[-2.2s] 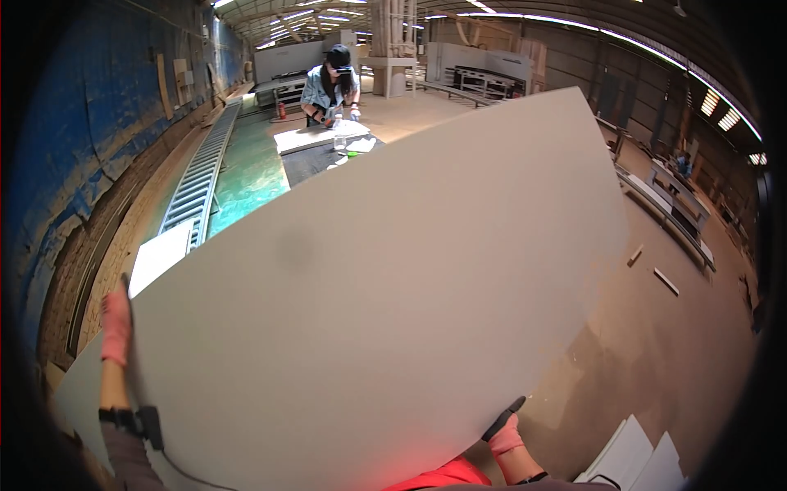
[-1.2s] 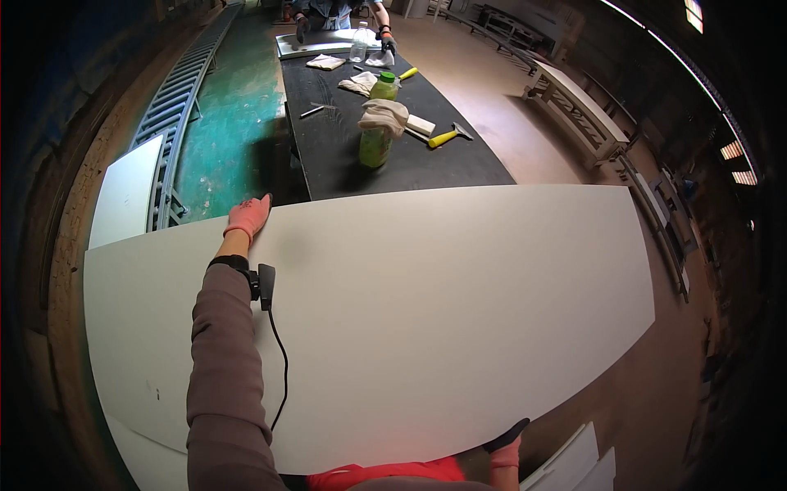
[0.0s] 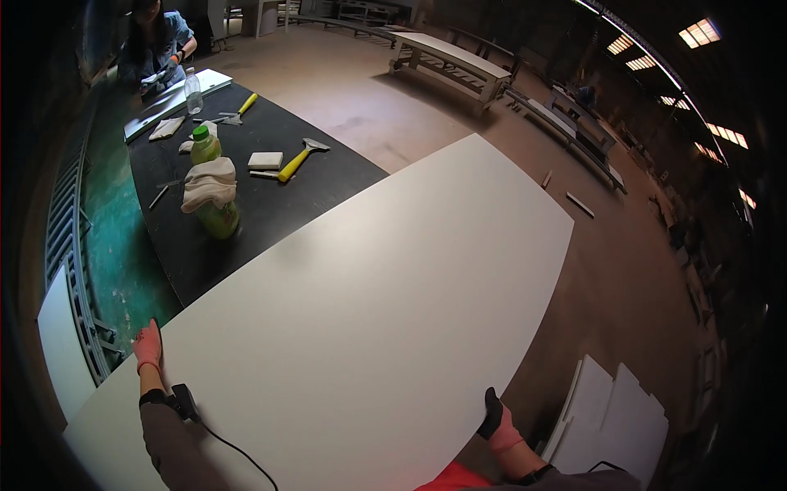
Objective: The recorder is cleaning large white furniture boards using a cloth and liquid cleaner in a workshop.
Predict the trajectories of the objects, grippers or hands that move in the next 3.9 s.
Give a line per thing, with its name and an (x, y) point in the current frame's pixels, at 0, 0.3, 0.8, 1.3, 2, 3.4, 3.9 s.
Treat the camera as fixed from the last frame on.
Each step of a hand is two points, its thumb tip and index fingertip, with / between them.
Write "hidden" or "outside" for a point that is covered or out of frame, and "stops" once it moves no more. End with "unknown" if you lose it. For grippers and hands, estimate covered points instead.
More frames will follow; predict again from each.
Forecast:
large white furniture board: (338, 350) (342, 340) (334, 320) (366, 260) (359, 252) (325, 361) (325, 361)
beige cleaning cloth: (209, 184) (209, 184) (209, 184) (209, 184) (209, 184) (220, 193) (338, 210)
green bottle with yellow cap: (220, 218) (220, 218) (220, 218) (220, 218) (220, 218) (217, 230) (286, 287)
left hand: (150, 324)/(148, 329) (154, 313)/(149, 310) (194, 288)/(173, 288) (183, 301)/(166, 301) (182, 306)/(166, 304) (235, 262)/(184, 265) (298, 301)/(270, 282)
right hand: (492, 387)/(472, 387) (496, 377)/(477, 378) (499, 337)/(479, 341) (512, 298)/(510, 310) (487, 275)/(484, 248) (229, 196)/(216, 178) (355, 184)/(325, 197)

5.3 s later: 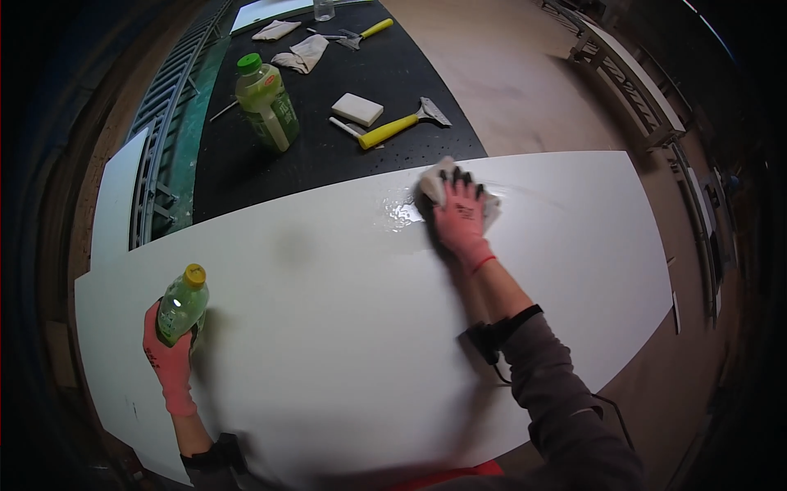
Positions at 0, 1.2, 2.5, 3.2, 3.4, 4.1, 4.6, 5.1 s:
beige cleaning cloth: (457, 194) (469, 182) (557, 380) (661, 281) (663, 276) (642, 206) (662, 271) (614, 150)
green bottle with yellow cap: (182, 306) (301, 240) (521, 315) (628, 269) (622, 257) (606, 223) (608, 215) (606, 262)
left hand: (185, 329)/(166, 302) (304, 270)/(271, 219) (518, 333)/(538, 298) (638, 274)/(638, 261) (632, 262)/(631, 250) (619, 237)/(613, 208) (625, 226)/(612, 202) (629, 264)/(611, 246)
right hand: (433, 211)/(447, 184) (452, 200)/(456, 169) (540, 405)/(549, 374) (653, 293)/(659, 276) (655, 289)/(659, 273) (635, 223)/(634, 204) (661, 287)/(656, 265) (612, 160)/(610, 145)

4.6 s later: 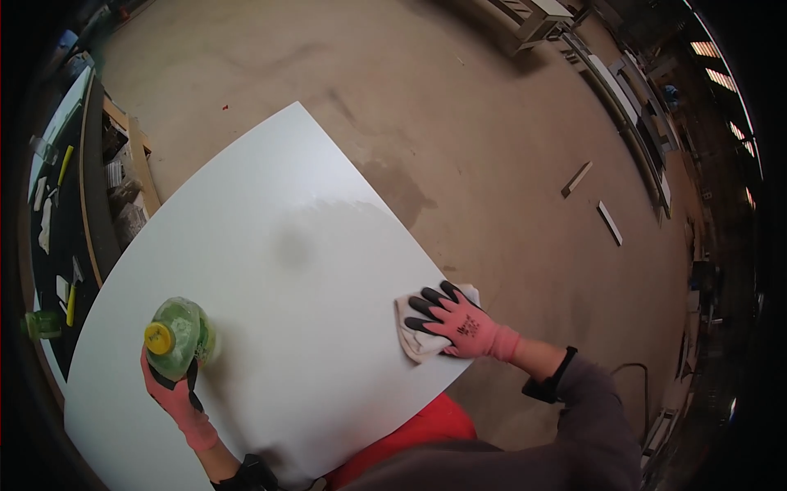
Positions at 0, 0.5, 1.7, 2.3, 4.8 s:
beige cleaning cloth: (430, 324) (293, 126) (279, 142) (364, 401) (335, 203)
green bottle with yellow cap: (176, 336) (194, 392) (190, 421) (173, 403) (141, 428)
left hand: (184, 359)/(151, 334) (204, 409)/(167, 392) (198, 430)/(168, 418) (184, 423)/(148, 395) (154, 444)/(126, 429)
right hand: (441, 345)/(408, 319) (294, 146)/(289, 119) (256, 167)/(264, 136) (361, 431)/(356, 403) (333, 231)/(329, 198)

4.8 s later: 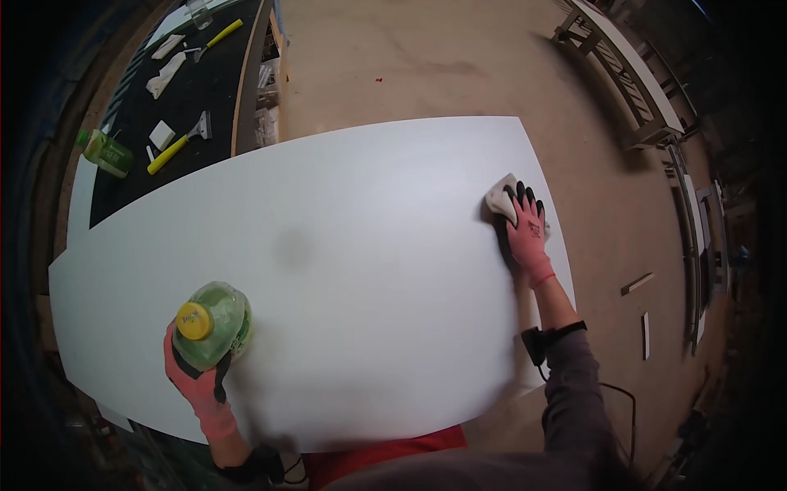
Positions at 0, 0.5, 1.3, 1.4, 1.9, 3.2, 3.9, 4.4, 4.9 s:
beige cleaning cloth: (512, 205) (194, 419) (497, 322) (509, 302) (300, 291) (544, 310) (249, 237) (336, 176) (547, 416)
green bottle with yellow cap: (210, 324) (124, 352) (244, 313) (243, 302) (153, 317) (203, 305) (149, 318) (173, 311) (235, 301)
left hand: (219, 350)/(181, 317) (126, 368)/(106, 338) (229, 323)/(224, 305) (227, 312)/(221, 295) (148, 331)/(141, 310) (192, 326)/(184, 286) (148, 342)/(127, 304) (166, 333)/(143, 299) (231, 321)/(217, 283)
right hand: (501, 225)/(508, 199) (193, 435)/(177, 422) (478, 331)/(502, 313) (489, 305)/(511, 289) (296, 311)/(295, 283) (526, 309)/(548, 298) (224, 256)/(239, 226) (294, 190)/(314, 168) (561, 409)/(562, 401)

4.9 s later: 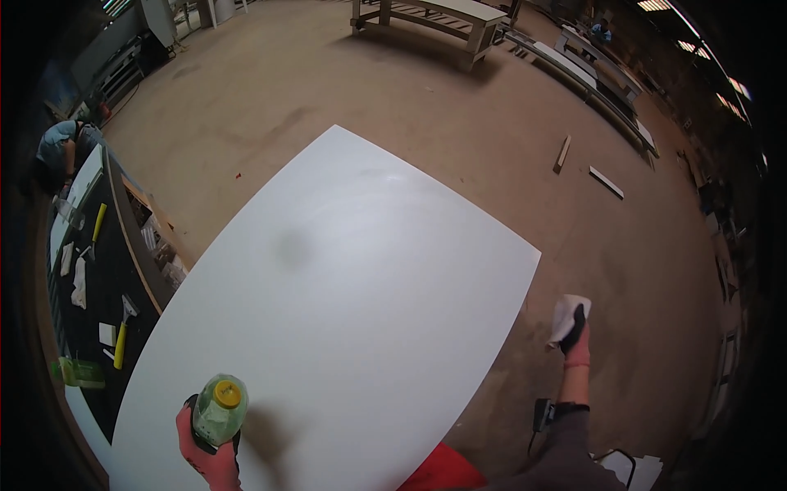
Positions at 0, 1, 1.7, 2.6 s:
beige cleaning cloth: (567, 319) (189, 312) (136, 401) outside
green bottle with yellow cap: (219, 409) outside outside outside
left hand: (227, 426)/(198, 402) outside unknown
right hand: (572, 304)/(569, 297) (181, 327)/(179, 299) (137, 414)/(128, 396) outside

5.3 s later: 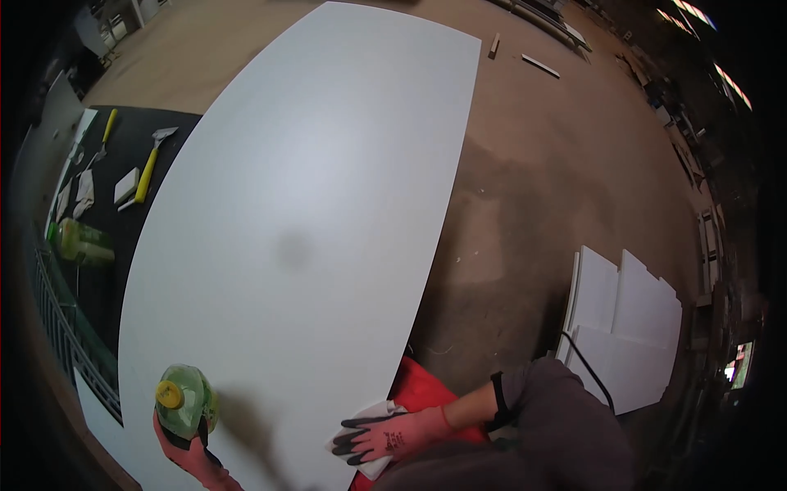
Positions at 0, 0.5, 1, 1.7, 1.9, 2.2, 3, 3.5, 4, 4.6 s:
beige cleaning cloth: (366, 438) (348, 213) (314, 380) (412, 243) (402, 235) (387, 230) (276, 307) outside (281, 472) (271, 451)
green bottle with yellow cap: (184, 400) (197, 477) (192, 489) (198, 467) (197, 464) (195, 489) outside outside outside outside
left hand: (193, 433)/(155, 406) outside/(177, 478) outside/(174, 489) (210, 487)/(176, 466) (209, 484)/(175, 465) outside/(180, 490) outside outside outside outside
right hand: (390, 445)/(352, 445) (326, 246)/(329, 217) (318, 405)/(304, 374) (404, 259)/(406, 234) (398, 256)/(403, 229) (390, 250)/(398, 220) (286, 323)/(264, 300) outside (295, 479)/(271, 468) (289, 456)/(258, 447)

